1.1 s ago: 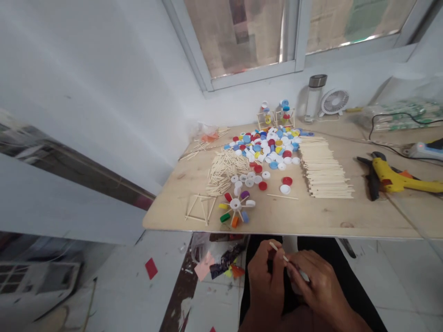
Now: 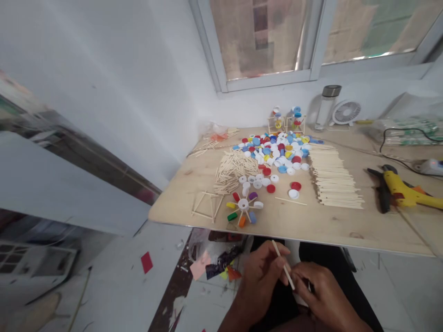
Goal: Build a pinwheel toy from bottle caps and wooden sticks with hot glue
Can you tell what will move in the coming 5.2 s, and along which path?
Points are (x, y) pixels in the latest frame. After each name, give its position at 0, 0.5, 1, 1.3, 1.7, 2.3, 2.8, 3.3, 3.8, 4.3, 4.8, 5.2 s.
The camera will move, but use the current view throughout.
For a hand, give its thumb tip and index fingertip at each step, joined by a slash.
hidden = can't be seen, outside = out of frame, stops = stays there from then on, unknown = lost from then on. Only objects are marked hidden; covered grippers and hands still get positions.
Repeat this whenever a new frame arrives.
wooden axle stick: (283, 264) (269, 245) (259, 201) (248, 198) (243, 199) (250, 198) (255, 198) (261, 200) (275, 206) (284, 211) (292, 210) (295, 212)
bottle cap pinwheel: (243, 205) (243, 205) (243, 205) (243, 205) (243, 205) (244, 206) (254, 206) (255, 207) (261, 211) (272, 216) (279, 214) (282, 216)
left hand: (285, 257)/(288, 258) (268, 238)/(270, 239) (234, 231)/(236, 226) (228, 232)/(231, 227) (228, 226)/(229, 214) (229, 224)/(233, 211) (244, 231)/(246, 218) (238, 231)/(238, 219) (242, 232)/(244, 223) (244, 234)/(246, 227) (231, 227)/(232, 222) (187, 207)/(184, 204)
right hand: (291, 278)/(293, 293) (284, 263)/(277, 265) (268, 200)/(267, 202) (254, 194)/(258, 201) (249, 193)/(250, 200) (253, 197)/(250, 202) (256, 198)/(255, 203) (263, 198)/(260, 203) (284, 202)/(281, 203) (297, 208)/(293, 208) (303, 206)/(299, 207) (306, 209)/(301, 208)

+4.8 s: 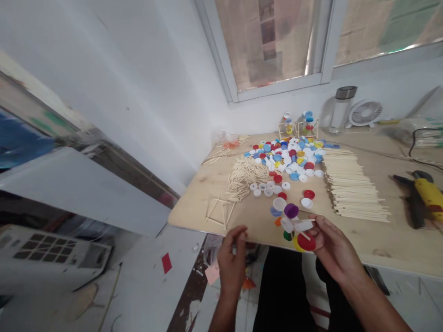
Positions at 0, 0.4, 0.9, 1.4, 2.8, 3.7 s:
left hand: (242, 235)/(243, 230) (201, 214)/(199, 210) (203, 213)/(202, 204) (211, 201)/(217, 199) (114, 285)/(109, 282) (205, 216)/(206, 218)
right hand: (316, 217)/(312, 218) (320, 220)/(314, 219) (321, 223)/(316, 219) stops

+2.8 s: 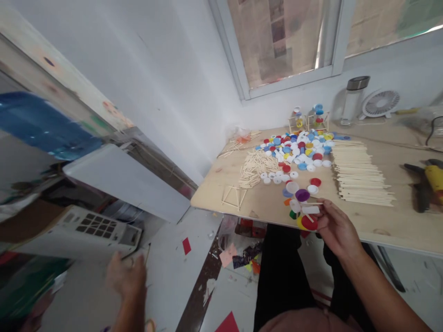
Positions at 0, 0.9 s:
left hand: (155, 242)/(151, 241) (221, 199)/(222, 201)

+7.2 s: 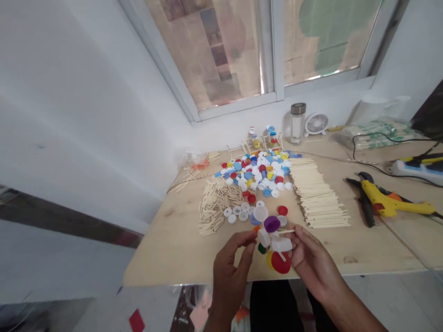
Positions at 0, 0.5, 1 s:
wooden axle stick: (282, 232) (284, 241) (287, 241)
bottle cap pinwheel: (269, 238) (278, 245) (277, 248)
left hand: (252, 245)/(256, 238) (265, 249)/(267, 240) (267, 251)/(271, 243)

